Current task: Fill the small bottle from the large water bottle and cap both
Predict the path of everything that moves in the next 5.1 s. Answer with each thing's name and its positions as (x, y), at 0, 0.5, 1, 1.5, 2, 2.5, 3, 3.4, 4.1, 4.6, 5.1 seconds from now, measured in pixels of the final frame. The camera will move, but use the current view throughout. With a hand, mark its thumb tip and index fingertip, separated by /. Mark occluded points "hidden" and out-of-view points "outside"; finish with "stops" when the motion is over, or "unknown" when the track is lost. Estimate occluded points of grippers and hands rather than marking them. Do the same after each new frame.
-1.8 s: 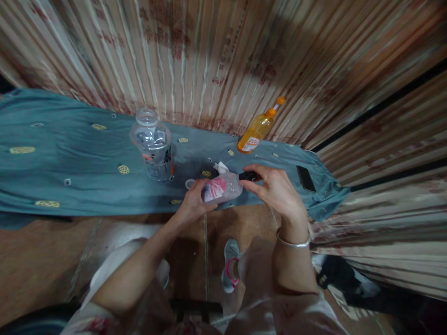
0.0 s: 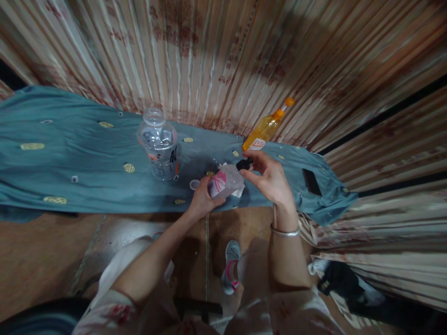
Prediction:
left hand: (224, 200)/(214, 179) (225, 198)/(216, 177) (225, 196)/(216, 174) (223, 199)/(216, 174) (222, 199)/(216, 174) (223, 199)/(217, 175) (223, 198)/(216, 174) (226, 199)/(215, 170) (227, 191)/(220, 167) stops

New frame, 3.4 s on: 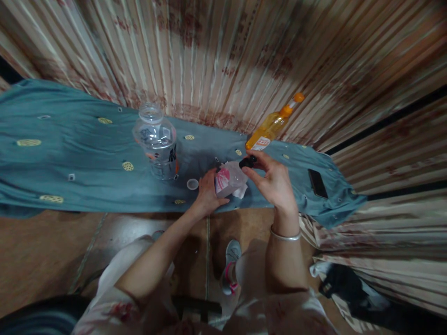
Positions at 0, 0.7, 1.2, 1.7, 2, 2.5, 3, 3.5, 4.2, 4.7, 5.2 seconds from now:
small clear bottle with pink label: (230, 178) (226, 177) (226, 179) (225, 179) (226, 179) (224, 179) (232, 173) (265, 157) (266, 146) (268, 144) (272, 144)
black pump cap: (247, 162) (244, 162) (243, 163) (241, 162) (241, 163) (239, 164) (246, 158) (285, 138) (279, 132) (282, 128) (290, 126)
left hand: (228, 200)/(217, 170) (229, 193)/(222, 168) (229, 195)/(221, 166) (230, 194)/(220, 168) (231, 194)/(219, 167) (231, 194)/(218, 168) (236, 192)/(221, 164) (245, 186)/(239, 164) (260, 161)/(258, 145) (262, 161)/(260, 144) (235, 177)/(231, 158)
right hand: (244, 169)/(243, 153) (241, 168)/(241, 157) (237, 171)/(240, 150) (236, 169)/(237, 152) (235, 168)/(237, 154) (224, 179)/(236, 156) (228, 176)/(241, 162) (266, 154)/(277, 142) (265, 147)/(270, 136) (270, 145)/(277, 133) (254, 155)/(258, 142)

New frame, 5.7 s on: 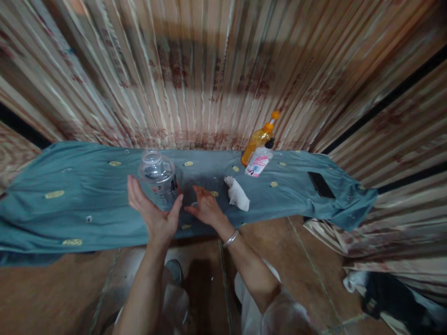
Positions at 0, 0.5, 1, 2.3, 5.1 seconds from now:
large clear water bottle: (160, 181) (161, 177) (185, 176) (219, 188) hidden
crumpled white tissue: (237, 193) (237, 193) (231, 185) hidden (194, 173)
left hand: (185, 198)/(137, 178) (180, 191)/(148, 178) (200, 189)/(184, 183) (224, 198)/(215, 181) unknown
right hand: (185, 207)/(191, 187) (188, 212)/(195, 193) (231, 192)/(235, 181) (232, 161)/(224, 154) (195, 199)/(189, 191)

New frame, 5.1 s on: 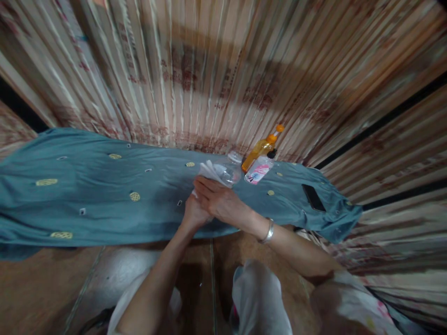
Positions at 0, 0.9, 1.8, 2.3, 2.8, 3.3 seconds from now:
large clear water bottle: hidden (214, 180) (193, 177) (181, 175) (181, 177) (188, 180)
white screw cap: (196, 208) (196, 208) (196, 208) (196, 208) (197, 208) (214, 176)
crumpled white tissue: (207, 173) (234, 186) (219, 200) (215, 200) (219, 203) (219, 203)
right hand: (200, 199)/(193, 191) (217, 172)/(221, 181) (218, 192)/(216, 192) (217, 196)/(217, 187) (193, 213)/(195, 206) (212, 182)/(212, 168)

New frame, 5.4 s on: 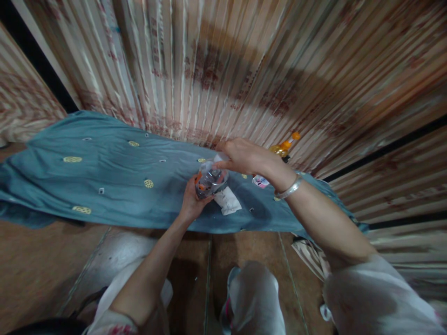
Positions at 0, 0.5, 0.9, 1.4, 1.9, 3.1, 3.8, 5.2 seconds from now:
large clear water bottle: hidden hidden hidden (212, 179) (209, 177) (195, 168) (195, 168) (200, 167)
white screw cap: (219, 157) (218, 157) (218, 157) (218, 157) (215, 154) (200, 146) (198, 145) (195, 143)
right hand: (217, 168)/(216, 157) (215, 166)/(216, 157) (212, 167)/(215, 156) (214, 165)/(219, 156) (206, 160)/(219, 156) (192, 166)/(202, 143) (217, 183)/(229, 163) (327, 208)/(322, 212)

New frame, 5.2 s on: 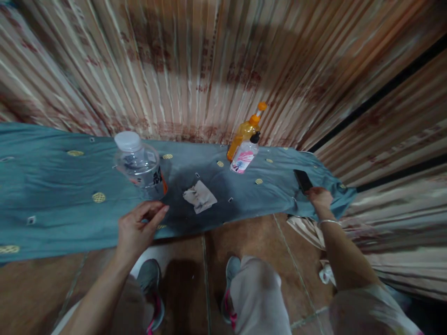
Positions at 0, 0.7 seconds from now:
left hand: (167, 207)/(164, 210) (199, 218)/(200, 218)
right hand: (310, 183)/(306, 187) (206, 210)/(201, 193)

